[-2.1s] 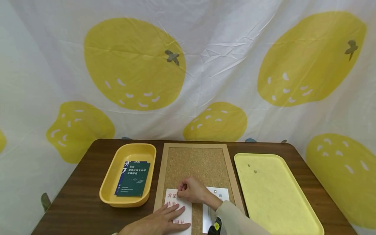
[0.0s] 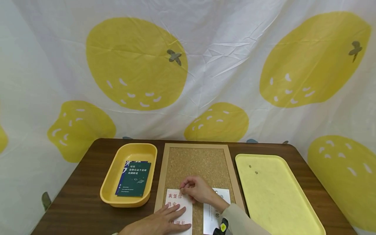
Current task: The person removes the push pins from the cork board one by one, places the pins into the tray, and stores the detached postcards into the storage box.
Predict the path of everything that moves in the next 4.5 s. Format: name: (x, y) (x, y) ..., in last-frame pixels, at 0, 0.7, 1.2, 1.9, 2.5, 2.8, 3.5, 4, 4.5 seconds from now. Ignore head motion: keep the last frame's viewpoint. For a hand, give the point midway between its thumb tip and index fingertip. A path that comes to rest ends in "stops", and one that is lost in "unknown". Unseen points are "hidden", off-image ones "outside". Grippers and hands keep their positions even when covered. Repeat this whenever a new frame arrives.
small metal push pin: (181, 189) (185, 187) (194, 183) (210, 177) (222, 176) (231, 176) (243, 176) (248, 177) (253, 178)
right hand: (184, 186) (189, 183) (196, 179) (211, 174) (223, 173) (231, 172) (243, 172) (247, 173) (251, 173)

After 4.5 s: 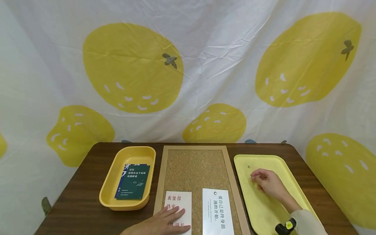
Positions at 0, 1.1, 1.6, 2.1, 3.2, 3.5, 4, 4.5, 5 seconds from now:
right hand: (250, 173) (254, 175) (253, 176) (253, 176) (255, 173) (254, 170) (248, 168) (240, 168) (231, 170)

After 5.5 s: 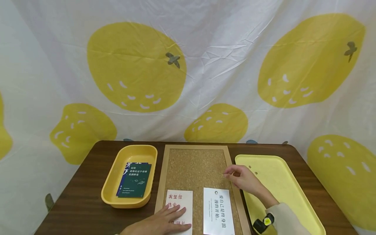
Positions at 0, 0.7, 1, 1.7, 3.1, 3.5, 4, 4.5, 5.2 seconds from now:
right hand: (224, 172) (210, 176) (205, 179) (197, 186) (192, 189) (191, 189) (190, 189) (188, 192) (188, 198)

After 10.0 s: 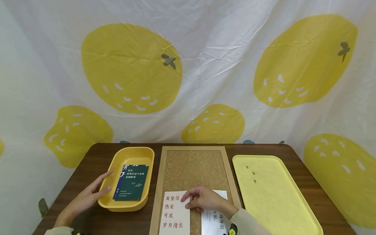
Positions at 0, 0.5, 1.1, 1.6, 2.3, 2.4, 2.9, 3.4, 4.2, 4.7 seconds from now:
pale pink postcard with red Chinese writing: (175, 214) (175, 214) (175, 214) (175, 214) (174, 213) (174, 213) (175, 204) (169, 198) (157, 181) (151, 174)
right hand: (186, 200) (186, 200) (186, 199) (185, 199) (184, 197) (184, 197) (184, 188) (178, 183) (169, 168) (163, 163)

